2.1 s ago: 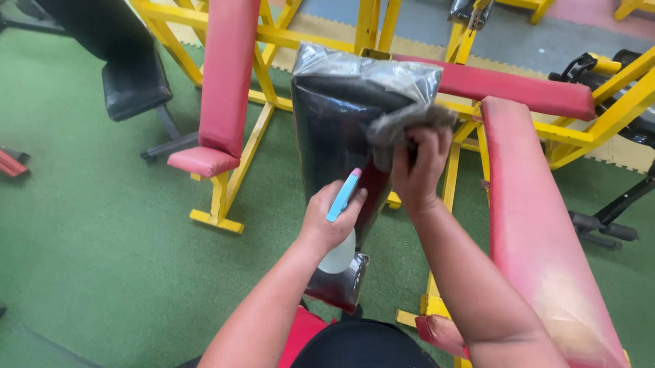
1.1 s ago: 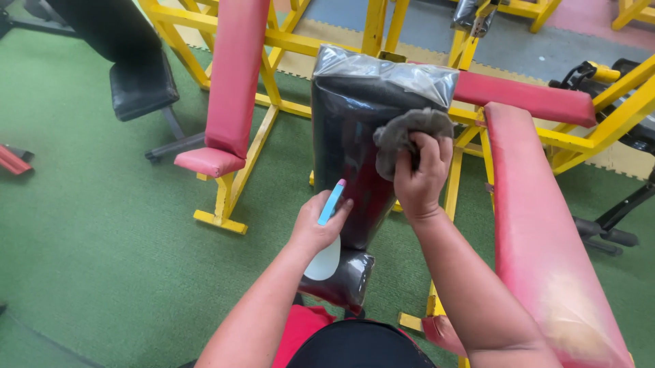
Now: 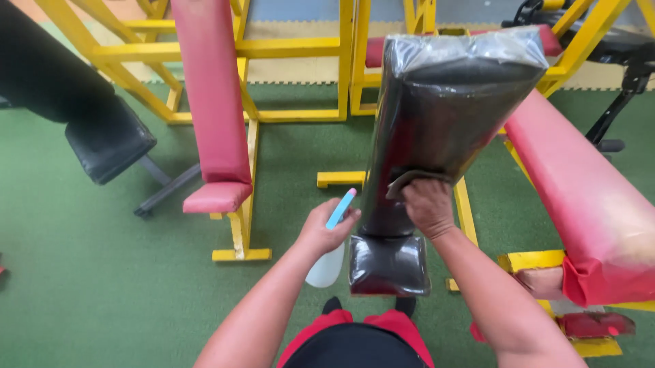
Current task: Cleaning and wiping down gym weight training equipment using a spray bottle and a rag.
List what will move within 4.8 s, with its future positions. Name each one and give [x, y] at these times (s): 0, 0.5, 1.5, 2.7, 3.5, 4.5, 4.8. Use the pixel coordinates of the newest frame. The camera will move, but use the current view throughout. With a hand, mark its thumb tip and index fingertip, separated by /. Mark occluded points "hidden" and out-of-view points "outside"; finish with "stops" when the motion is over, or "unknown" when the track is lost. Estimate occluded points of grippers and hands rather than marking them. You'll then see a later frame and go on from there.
translucent spray bottle with blue trigger head: [331, 243] [343, 229] [366, 217] [241, 135] [286, 51] outside outside
gray cleaning rag: [416, 182] [395, 183] [474, 102] [359, 113] [347, 33] outside outside
left hand: [358, 215]/[348, 216] [370, 198]/[361, 199] [391, 186]/[381, 184] [256, 118]/[257, 115] [298, 35]/[297, 31] outside outside
right hand: [408, 197]/[404, 192] [392, 198]/[384, 192] [453, 125]/[456, 116] [365, 108]/[364, 101] [348, 30]/[355, 26] outside outside

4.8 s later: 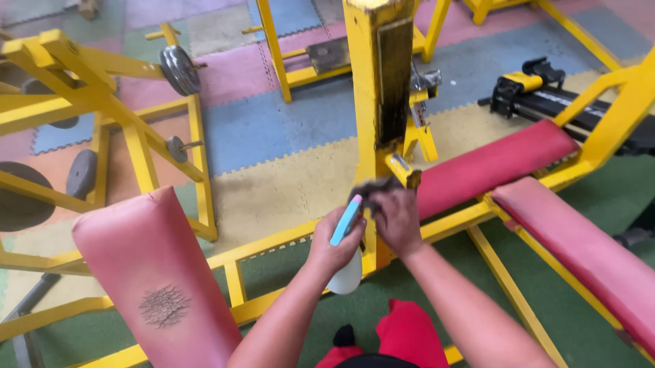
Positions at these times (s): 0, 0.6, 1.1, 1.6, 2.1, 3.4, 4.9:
translucent spray bottle with blue trigger head: [346, 249] [375, 243] [413, 268] [426, 255] [432, 240] [479, 137] [494, 159]
gray cleaning rag: [377, 191] [392, 202] [393, 183] [425, 155] [403, 160] hidden [399, 98]
left hand: [363, 221]/[357, 219] [383, 210]/[375, 208] [410, 232]/[400, 229] [428, 220]/[420, 217] [438, 207]/[428, 203] [468, 92]/[454, 108] [485, 117]/[471, 129]
right hand: [378, 210]/[374, 197] [398, 218]/[387, 209] [406, 197]/[392, 188] [433, 161]/[425, 149] [405, 162]/[395, 160] [408, 122]/[398, 136] [400, 98]/[399, 89]

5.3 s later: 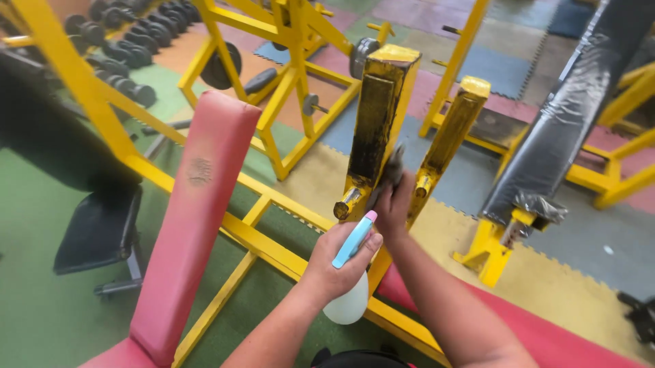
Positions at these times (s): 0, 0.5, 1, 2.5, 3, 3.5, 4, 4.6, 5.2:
translucent spray bottle with blue trigger head: [348, 273] [371, 287] [383, 257] [435, 206] [439, 200] [434, 198] [419, 195] [408, 198] [398, 219]
gray cleaning rag: [388, 176] [475, 188] [419, 174] [450, 147] [444, 151] [476, 106] [476, 99] [453, 160] [440, 129]
left hand: [378, 238]/[370, 239] [412, 265]/[405, 261] [414, 232]/[402, 238] [460, 175]/[445, 177] [462, 172]/[449, 162] [457, 171]/[444, 168] [445, 175]/[434, 174] [436, 178]/[428, 171] [424, 200]/[415, 188]
right hand: [388, 182]/[392, 170] [475, 197]/[483, 188] [412, 185]/[417, 177] [461, 168]/[447, 154] [450, 181]/[442, 164] [463, 133]/[481, 108] [474, 118]/[484, 99] [458, 175]/[462, 154] [425, 151]/[426, 149]

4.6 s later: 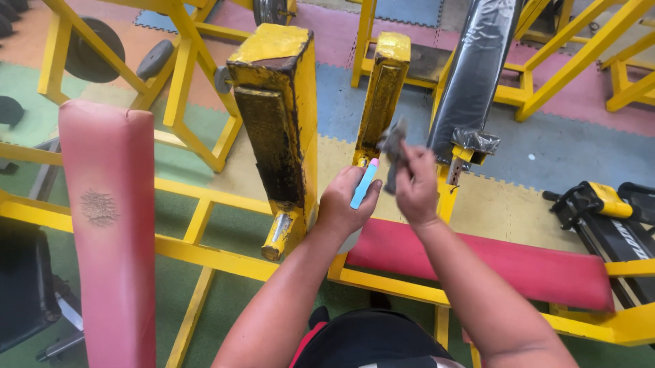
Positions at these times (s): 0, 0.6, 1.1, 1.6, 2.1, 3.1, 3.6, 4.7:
translucent spray bottle with blue trigger head: [353, 211] [348, 234] [339, 255] [335, 271] [327, 287] [319, 310] [355, 313] [360, 296]
gray cleaning rag: [393, 150] [372, 119] [361, 148] [359, 185] [342, 214] [336, 224] [350, 230] [357, 230]
left hand: [378, 181]/[369, 174] [371, 206]/[359, 194] [360, 231]/[352, 228] [350, 246]/[345, 241] [343, 262]/[337, 255] [336, 286]/[329, 279] [362, 284]/[353, 279] [363, 265]/[359, 268]
right hand: [402, 167]/[401, 143] [361, 148]/[362, 145] [371, 163]/[354, 156] [358, 197]/[350, 184] [340, 230]/[341, 214] [342, 237]/[334, 223] [357, 241]/[345, 231] [359, 242]/[354, 237]

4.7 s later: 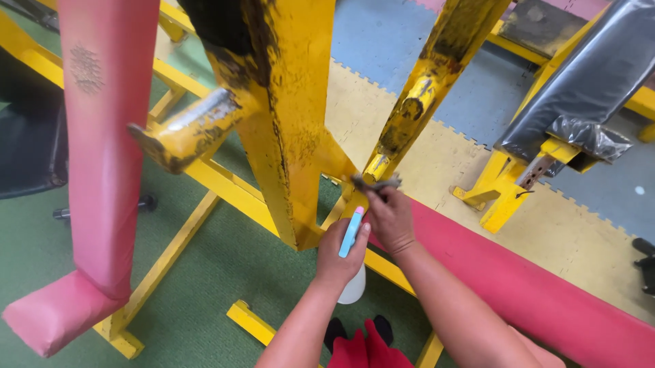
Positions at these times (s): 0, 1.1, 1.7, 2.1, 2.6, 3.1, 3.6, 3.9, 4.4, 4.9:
translucent spray bottle with blue trigger head: [351, 260] [331, 256] [325, 269] [344, 275] [383, 256] [442, 202] [448, 171] [453, 162] [462, 155] [459, 155]
gray cleaning rag: [376, 185] [351, 197] [335, 237] [404, 181] [417, 150] [429, 144] [429, 132] [487, 35] [471, 72] [483, 59]
left hand: [367, 226]/[362, 229] [336, 241]/[334, 235] [329, 256]/[328, 247] [350, 257]/[349, 246] [395, 235]/[394, 222] [459, 167]/[451, 160] [467, 125]/[451, 125] [472, 121]/[458, 120] [481, 116]/[472, 109] [472, 119]/[464, 117]
right hand: [373, 201]/[369, 191] [346, 209]/[344, 194] [334, 254]/[332, 245] [390, 200]/[408, 177] [411, 161]/[408, 138] [419, 152]/[410, 141] [424, 143]/[408, 139] [492, 66]/[483, 45] [466, 79]/[451, 69] [470, 79]/[465, 67]

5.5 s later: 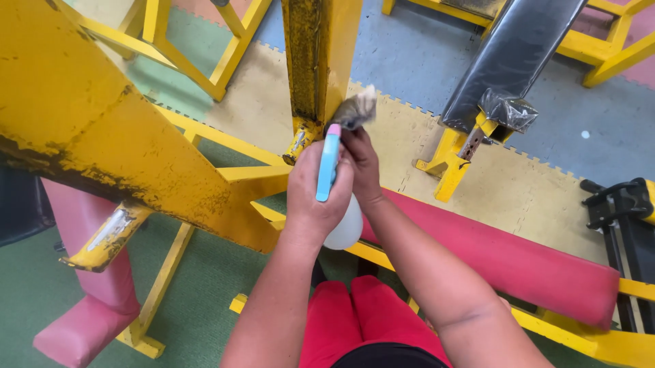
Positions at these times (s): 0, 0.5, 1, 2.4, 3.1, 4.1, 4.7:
translucent spray bottle with blue trigger head: [335, 194] [333, 165] [323, 128] [327, 233] [329, 242] [319, 252] [319, 251]
gray cleaning rag: [354, 110] [344, 18] [282, 0] [318, 182] [377, 207] [346, 189] [385, 223]
left hand: [344, 160]/[339, 151] [340, 128]/[335, 120] [330, 73]/[325, 72] [328, 214]/[327, 209] [340, 222]/[337, 223] [324, 232]/[323, 233] [327, 238]/[325, 237]
right hand: [340, 142]/[343, 118] [352, 15]/outside outside/[317, 5] [327, 194]/[322, 183] [374, 215]/[377, 207] [338, 199]/[333, 193] [374, 236]/[369, 227]

